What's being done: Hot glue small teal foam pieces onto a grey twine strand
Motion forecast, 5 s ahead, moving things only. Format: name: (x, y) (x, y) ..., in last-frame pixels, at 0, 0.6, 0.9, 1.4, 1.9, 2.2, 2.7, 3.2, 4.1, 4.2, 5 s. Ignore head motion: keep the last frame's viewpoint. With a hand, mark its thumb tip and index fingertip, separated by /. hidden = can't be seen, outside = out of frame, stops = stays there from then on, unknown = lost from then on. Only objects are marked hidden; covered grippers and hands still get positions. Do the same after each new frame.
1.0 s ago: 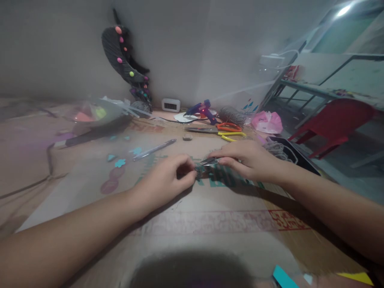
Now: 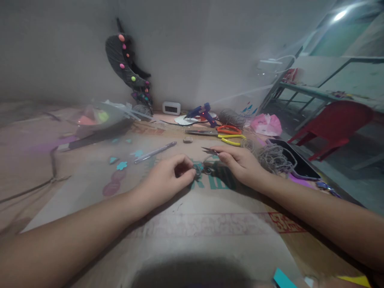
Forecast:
small thread snips with black blades: (216, 152) (214, 159) (215, 159) (214, 158) (213, 160) (213, 160) (213, 160) (214, 149) (210, 149) stops
left hand: (193, 172)/(192, 174) (193, 166)/(189, 170) (194, 165)/(189, 170) (194, 165)/(189, 170) (193, 167)/(189, 170) (192, 167)/(189, 170) (193, 165)/(189, 169) (194, 163)/(188, 168) (196, 173)/(194, 178) (196, 173)/(194, 178) (194, 165)/(189, 171)
right hand: (217, 153)/(208, 151) (216, 162)/(208, 155) (216, 162)/(207, 154) (217, 162)/(207, 155) (214, 164)/(207, 155) (214, 164)/(207, 155) (215, 163)/(207, 156) (215, 150)/(210, 142) (200, 166)/(200, 171) (200, 166)/(200, 171) (210, 149)/(211, 155)

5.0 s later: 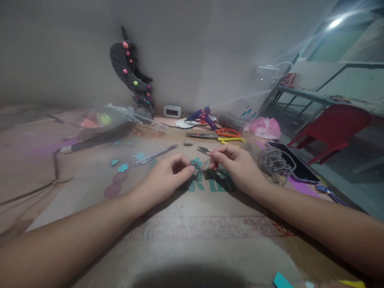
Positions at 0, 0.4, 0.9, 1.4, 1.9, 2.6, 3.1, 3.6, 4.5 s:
right hand: (210, 152)/(211, 158) (210, 156)/(209, 160) (213, 159)/(211, 158) (213, 152)/(213, 164) (210, 155)/(206, 155) (210, 152)/(213, 162) (210, 153)/(213, 165) (204, 162)/(212, 164) (203, 165)/(200, 169)

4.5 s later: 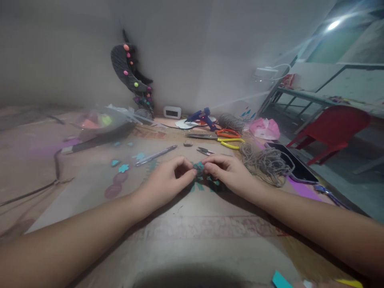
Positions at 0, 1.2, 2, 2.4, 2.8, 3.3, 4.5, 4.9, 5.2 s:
right hand: (203, 165)/(200, 169) (201, 175)/(201, 179) (203, 166)/(203, 176) (208, 159)/(206, 152) (209, 155)/(206, 156) (201, 168)/(201, 173) (209, 159)/(199, 161) (208, 159)/(203, 163) (209, 158)/(205, 162)

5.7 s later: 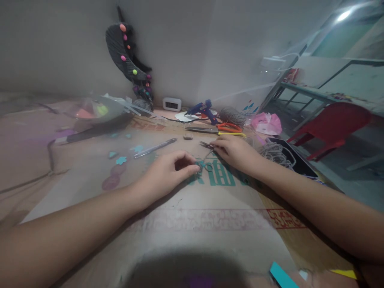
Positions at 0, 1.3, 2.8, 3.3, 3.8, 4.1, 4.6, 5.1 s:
small thread snips with black blades: (212, 147) (212, 157) (215, 154) (213, 155) stops
grey twine strand with teal foam flower: (202, 166) (198, 163) (199, 161) stops
left hand: (199, 167)/(196, 169) (195, 164)/(195, 164) (196, 162)/(192, 165) stops
right hand: (214, 148)/(210, 147) (213, 158)/(203, 155) (215, 156)/(206, 152) (211, 159)/(206, 150) stops

